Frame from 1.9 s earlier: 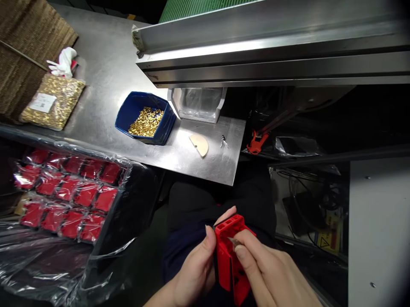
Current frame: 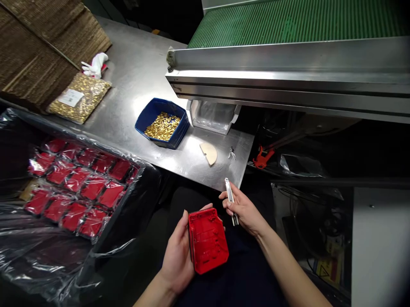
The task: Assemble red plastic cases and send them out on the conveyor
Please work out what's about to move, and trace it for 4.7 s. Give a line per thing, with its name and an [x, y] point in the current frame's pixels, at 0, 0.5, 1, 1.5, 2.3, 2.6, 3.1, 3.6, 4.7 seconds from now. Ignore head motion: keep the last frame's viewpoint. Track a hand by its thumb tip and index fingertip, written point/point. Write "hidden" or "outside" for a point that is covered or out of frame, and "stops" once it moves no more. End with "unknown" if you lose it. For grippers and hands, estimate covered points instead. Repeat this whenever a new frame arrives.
red and black plastic case: [208, 240] [192, 244] [192, 244] [217, 267] [230, 273] [233, 277] [236, 280] [232, 283] [230, 283]
slim utility knife: [231, 201] [192, 149] [189, 150] stops
metal nail clipper: [231, 153] [231, 153] [231, 151] [239, 226] [232, 245] [230, 248] [243, 241] [231, 245] [255, 199]
left hand: [191, 212]/[209, 208] [174, 218]/[194, 208] [174, 216]/[196, 208] [189, 232]/[219, 224] [210, 236]/[230, 225] [215, 239]/[232, 228] [216, 233]/[242, 245] [217, 232]/[240, 241] [214, 229]/[241, 242]
right hand: [225, 203]/[225, 181] [186, 157]/[190, 148] [229, 152]/[235, 149] [237, 230]/[237, 224] [236, 255]/[230, 246] [237, 255]/[227, 246] [246, 248]/[237, 237] [239, 253]/[229, 240] [250, 202]/[252, 199]

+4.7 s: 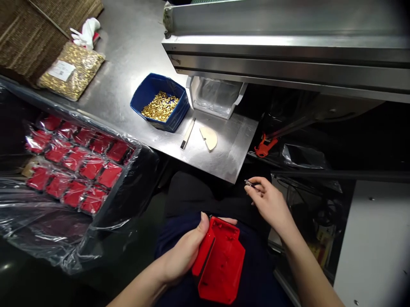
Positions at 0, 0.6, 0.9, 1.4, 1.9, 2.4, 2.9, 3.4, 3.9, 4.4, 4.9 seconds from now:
red and black plastic case: [220, 260] [210, 231] [201, 212] [195, 208] [201, 253] [204, 259] [214, 258] [205, 224] [208, 212] [207, 208] [215, 212]
metal nail clipper: [252, 185] [224, 151] stops
left hand: [207, 211]/[234, 224] [215, 246]/[208, 197] [216, 223]/[199, 187] [211, 223]/[190, 180] [202, 292]/[220, 255] [191, 267]/[223, 254] [203, 298]/[219, 278] [211, 262]/[215, 193] [210, 262]/[202, 178] [217, 239]/[209, 182] [217, 229]/[210, 182]
right hand: [247, 188]/[249, 185] [221, 152]/[225, 152] [223, 158]/[229, 151] [194, 200]/[209, 218] [205, 217]/[199, 222] [207, 234]/[206, 227] [221, 234]/[221, 242] [213, 195]/[209, 188] [210, 196]/[212, 216] [212, 213]/[202, 213] [224, 217]/[210, 203]

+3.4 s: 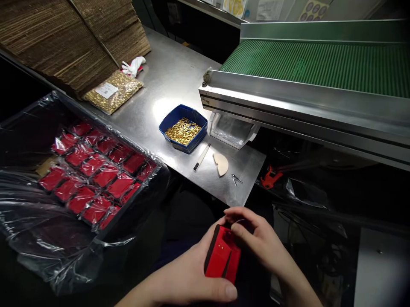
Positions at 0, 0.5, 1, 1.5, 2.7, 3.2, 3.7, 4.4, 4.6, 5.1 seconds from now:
red and black plastic case: [223, 254] [224, 241] [223, 237] [232, 242] [240, 254] [237, 248] [234, 248] [194, 258] [193, 266] [195, 268]
beige half-round pad: [221, 164] [221, 164] [221, 164] [221, 164] [221, 164] [221, 164] [221, 164] [221, 164] [218, 158] [212, 292]
left hand: [236, 298]/[231, 222] [226, 299]/[219, 205] [233, 273]/[224, 209] [230, 262]/[229, 211] [224, 264]/[243, 248] [246, 267]/[230, 214] [235, 235]/[235, 227] [186, 222]/[207, 224] [186, 228]/[208, 229] [191, 224]/[216, 236]
right hand: [231, 224]/[225, 216] [227, 224]/[227, 247] [231, 243]/[218, 241] [244, 250]/[228, 232] [247, 270]/[231, 250] [247, 241]/[229, 235] [242, 227]/[228, 240] [229, 175]/[229, 171] [217, 164]/[224, 158] outside/[213, 302]

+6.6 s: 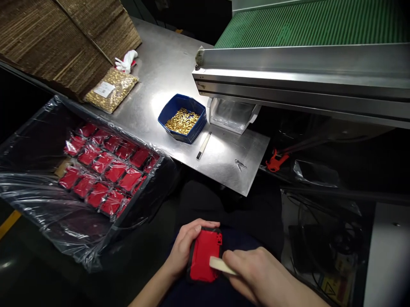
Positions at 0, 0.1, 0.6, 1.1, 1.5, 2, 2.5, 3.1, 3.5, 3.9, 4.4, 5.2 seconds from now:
red and black plastic case: [205, 254] [206, 256] [208, 255] [207, 256] [205, 255] [206, 257] [202, 254] [201, 256] [202, 255] [202, 255] [198, 252] [192, 230]
beige half-round pad: [222, 266] [222, 267] [224, 269] [227, 258] [215, 257] [214, 266] [219, 260] [214, 259] [210, 245] [218, 245] [220, 160] [222, 153]
orange air blow gun: [277, 160] [277, 160] [277, 160] [277, 160] [277, 160] [277, 160] [277, 160] [277, 160] [277, 160] [277, 160] [277, 160] [271, 182]
left hand: [202, 224]/[216, 229] [205, 224]/[218, 230] [202, 211]/[217, 227] [208, 217]/[217, 227] [207, 218]/[217, 228] [208, 219]/[217, 230] [206, 217]/[213, 228] [205, 217]/[213, 228] [206, 218]/[214, 228] [206, 218]/[213, 229] [189, 224]/[204, 221] [184, 214]/[193, 208]
right hand: [235, 277]/[233, 276] [235, 277]/[232, 275] [233, 276]/[235, 277] [226, 266]/[230, 268] [223, 268]/[230, 268] [220, 268]/[227, 267] [218, 260]/[224, 261] [215, 260]/[220, 260] [213, 257]/[219, 256] [214, 256]/[219, 254] [216, 156]/[221, 160] [275, 180]/[264, 173]

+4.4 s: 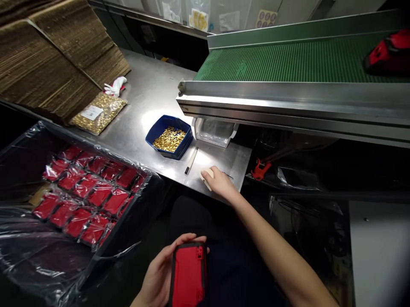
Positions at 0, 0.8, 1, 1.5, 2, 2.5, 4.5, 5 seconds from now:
red and black plastic case: [188, 275] [182, 251] [184, 253] [186, 251] [189, 240] [217, 199] [217, 186] [217, 186]
orange air blow gun: [261, 169] [258, 191] [242, 243] [233, 245] [252, 222] [254, 170] [260, 171] [260, 171]
left hand: [178, 244]/[193, 238] [173, 233]/[183, 226] [178, 237]/[185, 227] [195, 264]/[186, 218] [196, 252]/[193, 214] [212, 185]/[211, 185] [221, 125]/[217, 126] [221, 120]/[217, 124]
right hand: [203, 172]/[209, 174] [261, 190]/[252, 184] [247, 237]/[240, 237] [252, 243]/[249, 247] [261, 220]/[249, 215] [262, 168]/[254, 162] unknown

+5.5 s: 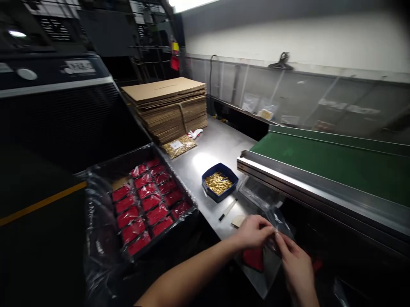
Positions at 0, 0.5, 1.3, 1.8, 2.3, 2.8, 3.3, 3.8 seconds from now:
red and black plastic case: [253, 257] [253, 257] [253, 257] [253, 243] [246, 271] [242, 283] [248, 286] outside
small clear plastic bag: [274, 229] [265, 258] [219, 294] [226, 274] [225, 281] [235, 271] [246, 283] outside
left hand: [275, 231]/[275, 233] [255, 251]/[256, 250] [209, 299]/[204, 304] [221, 267]/[207, 283] [222, 266]/[211, 286] [226, 276]/[222, 286] outside outside/[259, 288]
right hand: [272, 230]/[269, 230] [269, 257]/[278, 275] [232, 301]/[234, 282] [256, 253]/[249, 257] [254, 295]/[252, 284] outside outside outside

